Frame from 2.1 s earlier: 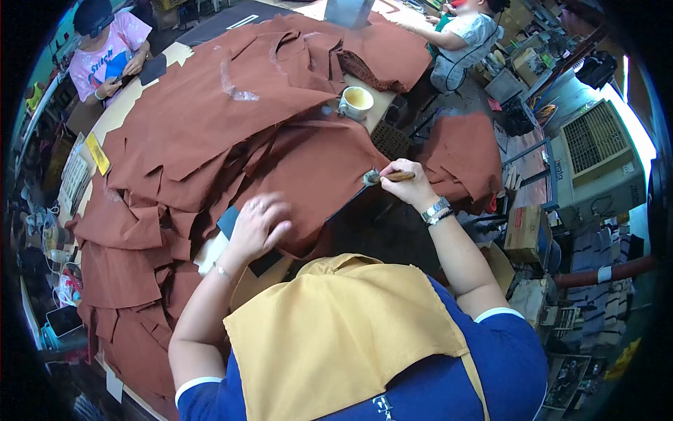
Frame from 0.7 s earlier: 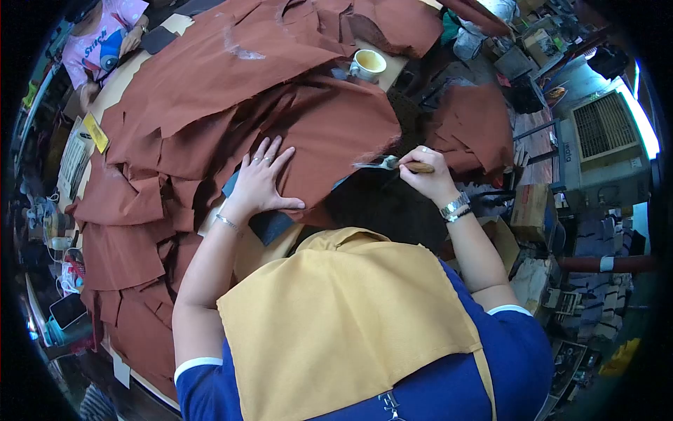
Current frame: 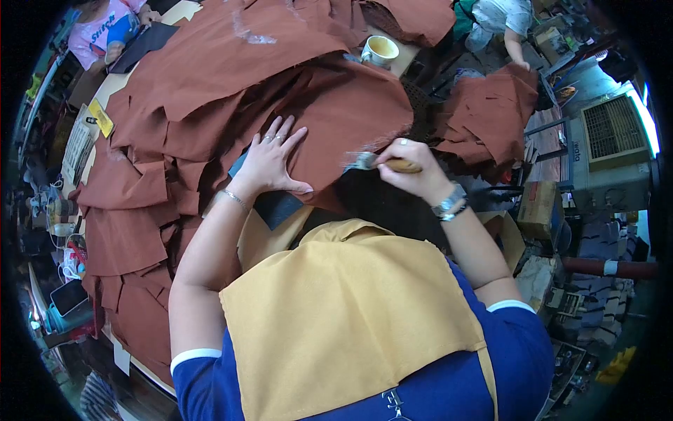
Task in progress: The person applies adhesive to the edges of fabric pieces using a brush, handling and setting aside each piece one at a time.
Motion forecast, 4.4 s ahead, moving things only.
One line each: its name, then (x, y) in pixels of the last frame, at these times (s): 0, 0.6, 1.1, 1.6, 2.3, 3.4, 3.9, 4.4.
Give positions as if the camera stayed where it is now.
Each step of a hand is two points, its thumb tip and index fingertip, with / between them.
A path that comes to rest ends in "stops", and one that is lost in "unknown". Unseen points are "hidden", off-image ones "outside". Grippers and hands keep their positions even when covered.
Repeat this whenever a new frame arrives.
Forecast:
wooden-handled glue brush: (387, 164) (368, 177) (359, 185) (415, 175) (494, 158) (400, 94) (430, 105) (404, 116)
rust-brown fabric piece: (339, 124) (343, 125) (350, 117) (344, 114) outside (198, 75) stops
rust-brown fabric piece: hidden hidden hidden hidden hidden (157, 316) (195, 185) (282, 166)
left hand: (307, 192)/(303, 128) (298, 192)/(308, 122) (296, 177)/(315, 115) (311, 142)/(284, 112) (78, 28)/(76, 29) (147, 306)/(141, 307) (274, 205)/(267, 177) (246, 153)/(215, 137)
right hand: (384, 168)/(384, 162) (362, 181)/(361, 173) (355, 190)/(352, 182) (411, 179)/(411, 174) (488, 155)/(489, 152) (381, 95)/(372, 88) (416, 98)/(409, 89) (384, 126)/(392, 113)

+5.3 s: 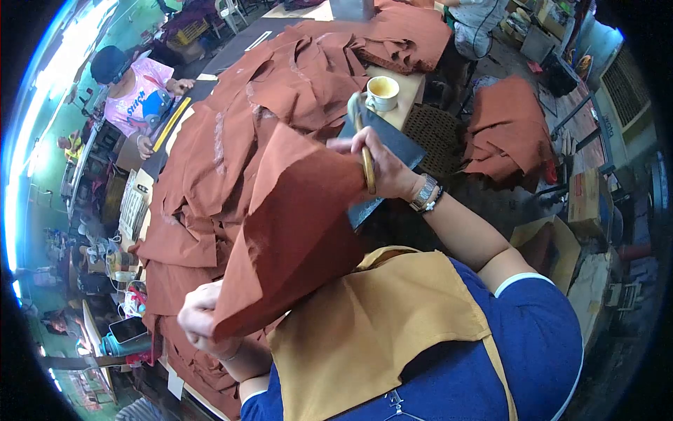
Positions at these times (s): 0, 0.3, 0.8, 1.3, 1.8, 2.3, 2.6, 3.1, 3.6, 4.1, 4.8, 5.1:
wooden-handled glue brush: (364, 147) (425, 150) (441, 110) (399, 76) (403, 68) (470, 100) (441, 147) (425, 155) (442, 162) (428, 170) (413, 176) (420, 167)
rust-brown fabric piece: (294, 226) (279, 261) (337, 182) (348, 178) (349, 183) (350, 184) (352, 182) (355, 180) (357, 184) (351, 179) (350, 177) (352, 171)
left hand: (218, 313)/(215, 300) (154, 303)/(140, 289) (294, 198)/(261, 179) (356, 211)/(333, 181) (353, 218)/(328, 184) (353, 217)/(332, 180) unknown
right hand: (346, 208)/(355, 154) (394, 177)/(416, 153) (430, 126)/(439, 113) (393, 79)/(396, 77) (397, 74)/(400, 70) (475, 100)/(469, 95) (434, 152)/(435, 145) (422, 161)/(422, 156) (442, 164)/(443, 160) (425, 176)/(427, 171) (410, 177)/(408, 170) (420, 172)/(419, 167)

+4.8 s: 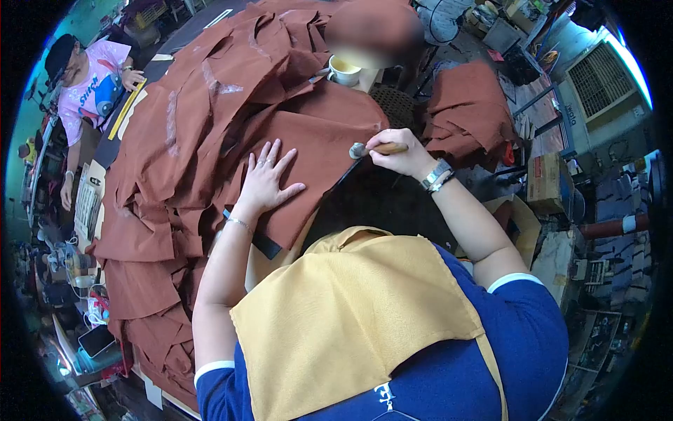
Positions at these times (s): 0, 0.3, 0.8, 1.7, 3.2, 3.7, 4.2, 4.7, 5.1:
left hand: (302, 188)/(293, 150) (298, 188)/(290, 161) (300, 228)/(285, 216) (286, 246)/(285, 236) (228, 233)/(211, 213) (287, 198)/(255, 171) (304, 208)/(281, 176) (293, 196)/(276, 161) (303, 194)/(281, 162)
right hand: (375, 151)/(374, 144) (387, 145)/(386, 140) (374, 160)/(373, 154) (374, 158)/(373, 154) (374, 159)/(373, 154) (375, 162)/(374, 155) (379, 157)/(379, 153) (387, 156)/(386, 152) (371, 167)/(370, 161)

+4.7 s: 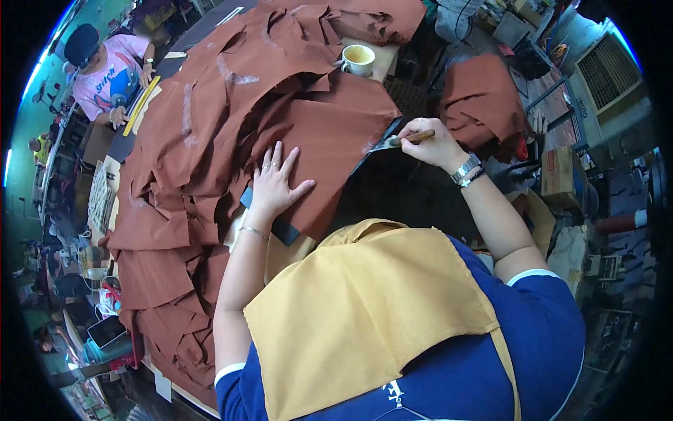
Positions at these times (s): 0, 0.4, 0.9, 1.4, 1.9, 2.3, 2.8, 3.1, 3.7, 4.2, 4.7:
wooden-handled glue brush: (406, 138) (394, 147) (361, 175) (374, 170) (401, 168) (434, 152) (456, 134) (447, 135) (410, 128) stops
rust-brown fabric piece: (326, 147) (330, 141) (331, 138) (331, 140) (334, 138) (323, 136) (195, 65) (130, 161) (136, 254) stops
left hand: (310, 184)/(293, 149) (320, 181)/(298, 150) (320, 178)/(301, 145) (320, 171)/(303, 136) (310, 170)/(287, 142) (284, 162)/(278, 164) (86, 65)/(97, 56) (70, 233)/(73, 230) (181, 294)/(171, 298) (157, 347)/(150, 351) (124, 344)/(119, 339)
right hand: (404, 141)/(402, 138) (388, 152)/(387, 146) (357, 182)/(354, 175) (371, 176)/(369, 171) (395, 173)/(392, 167) (428, 153)/(425, 147) (449, 133)/(445, 127) (440, 134)/(435, 127) (400, 130)/(391, 123) unknown

